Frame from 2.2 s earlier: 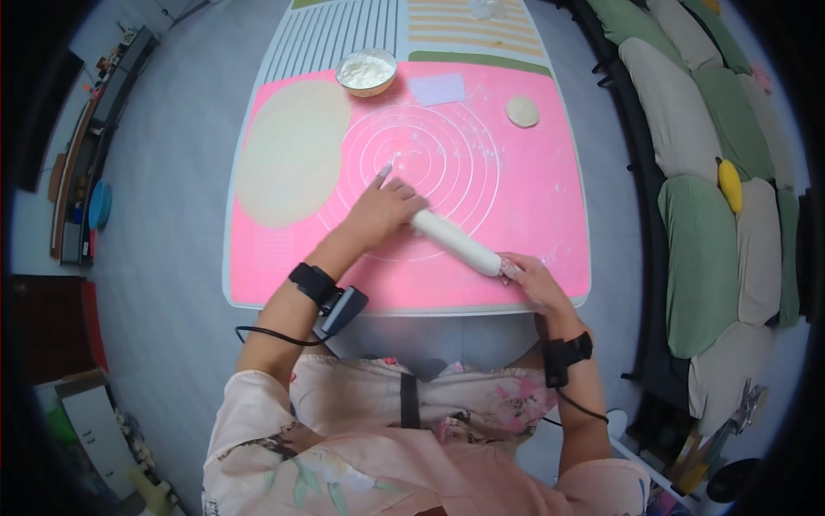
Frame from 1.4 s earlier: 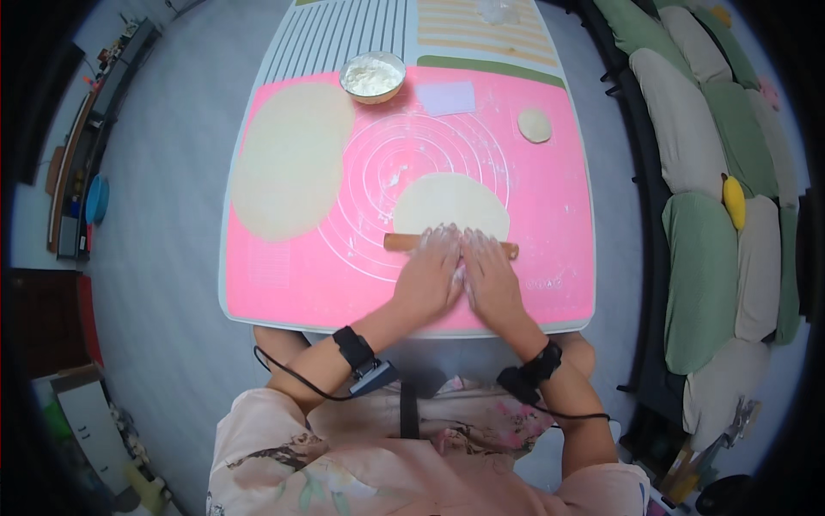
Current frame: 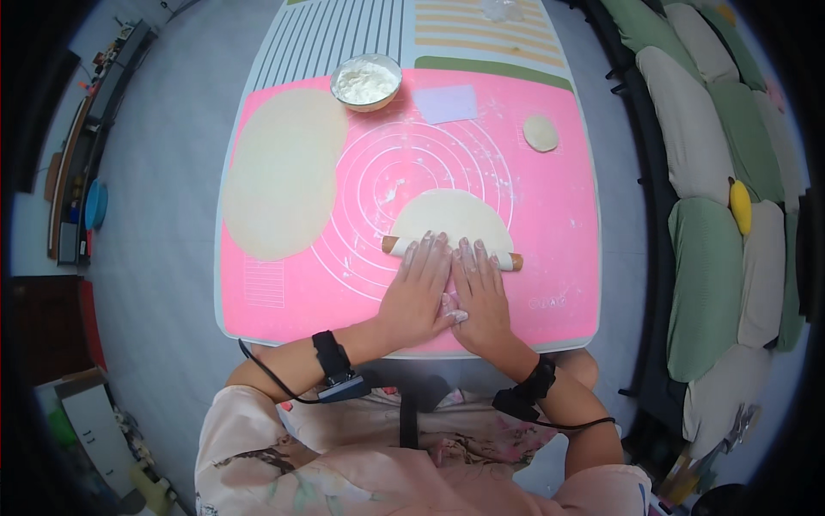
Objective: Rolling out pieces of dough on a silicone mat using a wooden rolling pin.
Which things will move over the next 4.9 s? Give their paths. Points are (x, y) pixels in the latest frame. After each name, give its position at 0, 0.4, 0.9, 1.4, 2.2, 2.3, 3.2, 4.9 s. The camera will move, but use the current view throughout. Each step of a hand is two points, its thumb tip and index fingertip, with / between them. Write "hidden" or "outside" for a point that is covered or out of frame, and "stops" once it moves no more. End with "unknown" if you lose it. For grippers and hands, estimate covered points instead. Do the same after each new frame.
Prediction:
wooden rolling pin: (452, 253) (457, 221) (451, 232) (460, 202) (468, 258) (464, 261) (463, 258) (466, 195)
round dough sheet: (451, 224) (456, 219) (445, 215) (454, 200) (477, 247) (465, 255) (462, 218) (466, 190)
left hand: (465, 303)/(449, 240) (459, 240)/(450, 189) (385, 211)/(377, 179) (390, 238)/(411, 248) (452, 270)/(457, 210) (423, 252)/(439, 206) (467, 277)/(465, 239) (468, 195)/(460, 149)
right hand: (447, 284)/(457, 242) (461, 233)/(464, 191) (440, 248)/(448, 206) (448, 198)/(463, 162) (497, 293)/(498, 282) (500, 296)/(493, 294) (472, 278)/(475, 242) (467, 183)/(475, 146)

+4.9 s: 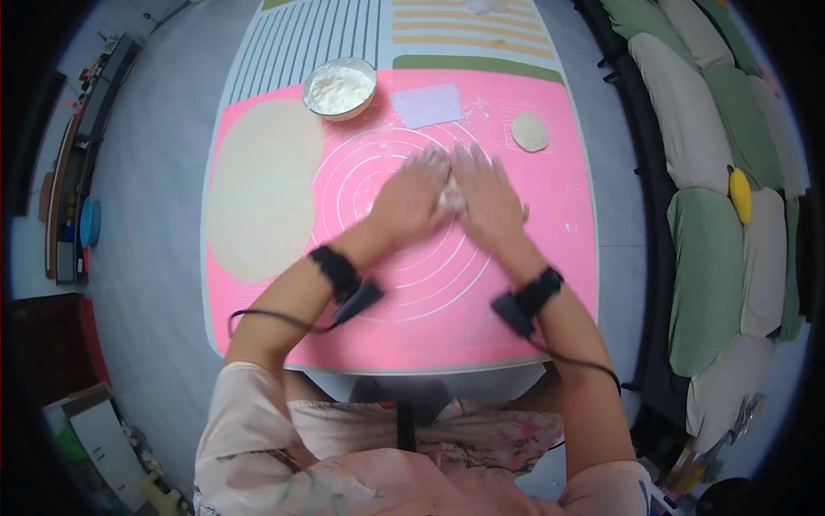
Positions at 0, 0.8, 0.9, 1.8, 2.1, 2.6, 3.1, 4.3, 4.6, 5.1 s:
wooden rolling pin: (451, 204) (460, 192) (475, 167) (461, 234) (465, 274) (458, 228) (451, 253) (451, 236) (455, 195) (449, 184)
round dough sheet: (451, 199) (453, 189) (466, 164) (464, 232) (470, 280) (456, 204) (451, 215) (450, 212) (457, 191) (448, 182)
left hand: (454, 204)/(443, 155) (373, 264)/(371, 238) (402, 276)/(403, 256) (451, 270)/(445, 240) (409, 253)/(428, 219) (414, 238)/(425, 205) (461, 279)/(450, 233) (463, 282)/(450, 218) (455, 206)/(444, 153) (434, 192)/(422, 140)
right hand: (452, 192)/(459, 151) (441, 176)/(459, 138) (455, 134)/(476, 105) (484, 284)/(492, 260) (510, 286)/(501, 263) (506, 244)/(500, 212) (469, 276)/(468, 239) (442, 265)/(451, 222) (457, 192)/(467, 151) (457, 192)/(471, 148)

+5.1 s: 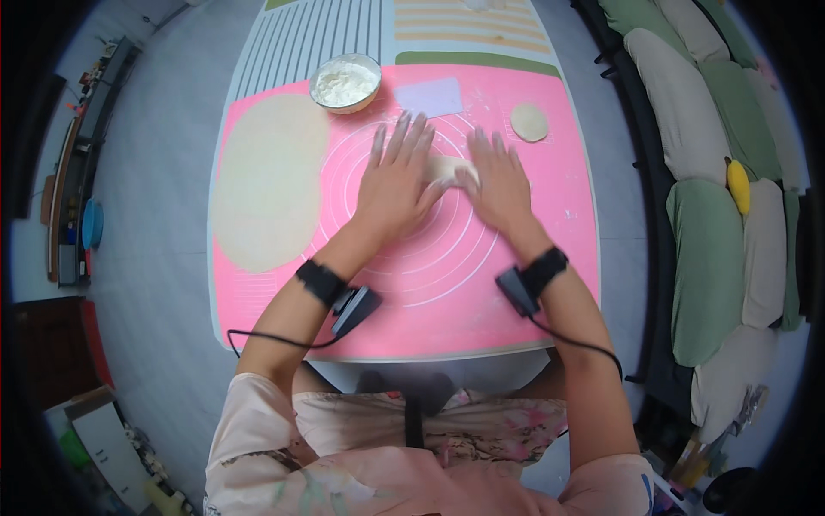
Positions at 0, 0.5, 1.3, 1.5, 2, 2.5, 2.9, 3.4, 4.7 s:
wooden rolling pin: (451, 172) (445, 297) (562, 230) (560, 226) (556, 221) (557, 222) (502, 209) (445, 230) (440, 261)
round dough sheet: (450, 170) (449, 229) (449, 229) (449, 229) (449, 229) (449, 229) (449, 228) (455, 232) (454, 233)
left hand: (437, 179)/(424, 129) (331, 192)/(329, 164) (379, 87)/(381, 85) (423, 137)/(424, 138) (478, 225)/(463, 180) (497, 246)/(493, 197) (392, 209)/(374, 185) (394, 228)/(384, 230) (443, 283)/(445, 247)
right hand: (459, 180)/(472, 137) (499, 307)/(500, 282) (577, 277)/(586, 261) (575, 270)/(585, 255) (572, 268)/(583, 253) (571, 267)/(582, 253) (530, 260)/(540, 241) (483, 267)/(490, 246) (451, 289)/(458, 254)

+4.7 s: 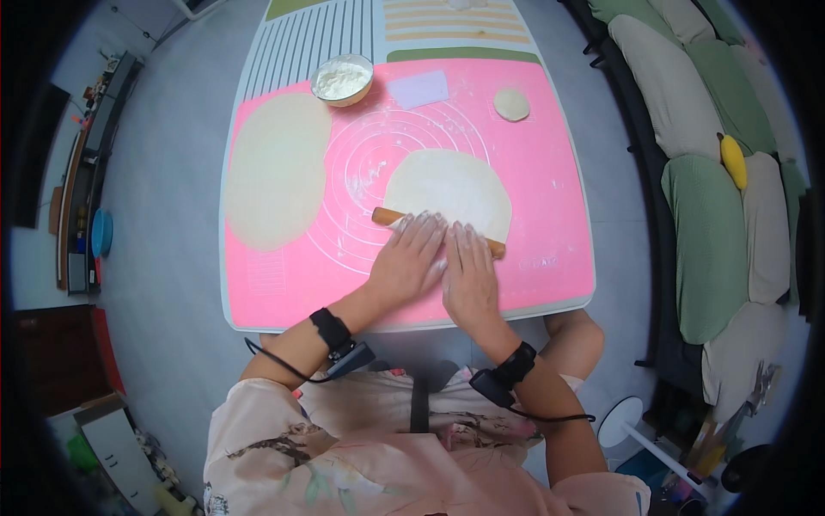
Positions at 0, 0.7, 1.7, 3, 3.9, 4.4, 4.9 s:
wooden rolling pin: (438, 232) (441, 214) (446, 208) (452, 192) (447, 229) (465, 194) (464, 223)
round dough sheet: (447, 200) (446, 188) (448, 185) (443, 183) (442, 218) (460, 209) (461, 197)
left hand: (442, 253)/(443, 219) (452, 218)/(448, 182) (449, 218)/(437, 170) (367, 228)/(375, 219) (386, 207)/(404, 213) (406, 186)/(414, 162) (430, 235)/(441, 205)
right hand: (450, 258)/(455, 224) (447, 221)/(458, 187) (437, 210)/(452, 175) (425, 191)/(441, 154) (485, 273)/(488, 249) (517, 211)/(508, 206) (504, 240)/(494, 203)

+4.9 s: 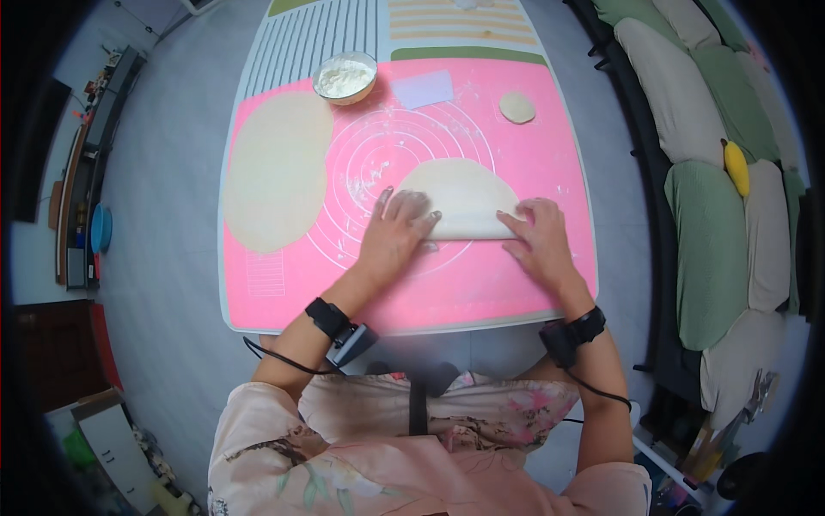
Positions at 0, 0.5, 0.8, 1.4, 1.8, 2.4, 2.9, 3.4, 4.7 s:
wooden rolling pin: (464, 230) (459, 239) (457, 240) (452, 225) (451, 187) (452, 208) (450, 200) (456, 280) (458, 227)
round dough sheet: (462, 204) (453, 204) (450, 201) (449, 194) (450, 187) (446, 189) (444, 189) (446, 230) (453, 198)
left hand: (429, 241)/(441, 211) (466, 256)/(456, 215) (467, 249)/(448, 206) (468, 241)/(450, 199) (449, 167)/(429, 130) (387, 190)/(370, 152) (392, 243)/(405, 245) (383, 242)/(399, 251) (430, 241)/(434, 211)
right hand: (505, 246)/(495, 209) (471, 255)/(469, 217) (465, 247)/(464, 209) (462, 230)/(456, 191) (450, 168)/(448, 131) (426, 227)/(422, 185) (426, 208)/(431, 172) (508, 292)/(510, 269) (503, 239)/(494, 209)

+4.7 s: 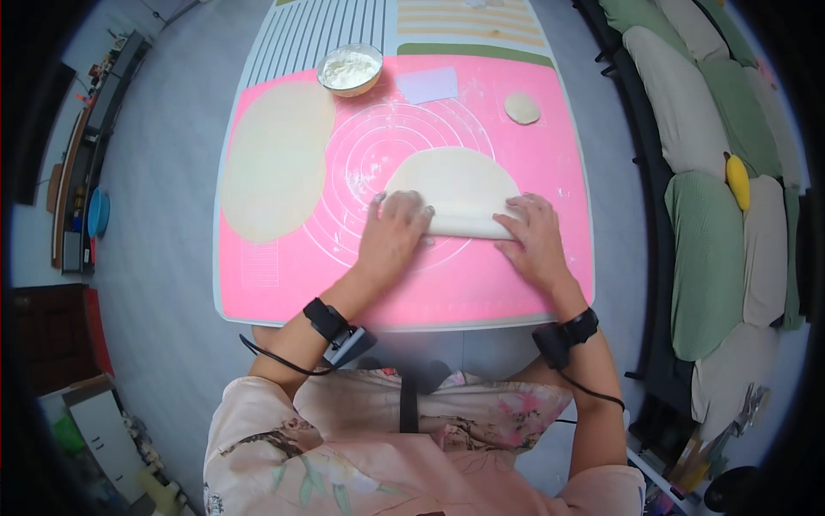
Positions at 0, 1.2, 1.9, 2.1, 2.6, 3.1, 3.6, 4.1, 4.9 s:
wooden rolling pin: (458, 226) (455, 243) (467, 158) (450, 219) (455, 181) (450, 266) (464, 241) (462, 138) (458, 228)
round dough sheet: (454, 196) (453, 202) (464, 157) (446, 191) (450, 175) (448, 222) (473, 228) (461, 131) (450, 200)
left hand: (429, 239)/(434, 209) (456, 271)/(449, 218) (372, 246)/(373, 213) (364, 246)/(365, 216) (391, 232)/(411, 235) (382, 221)/(403, 223) (427, 223)/(449, 186) (405, 148)/(414, 116) (460, 188)/(454, 152)
right hand: (502, 240)/(494, 210) (455, 262)/(463, 219) (442, 141)/(455, 107) (428, 246)/(427, 205) (433, 195)/(440, 158) (502, 291)/(507, 267) (492, 274)/(485, 264) (510, 165)/(511, 131) (503, 256)/(506, 232)

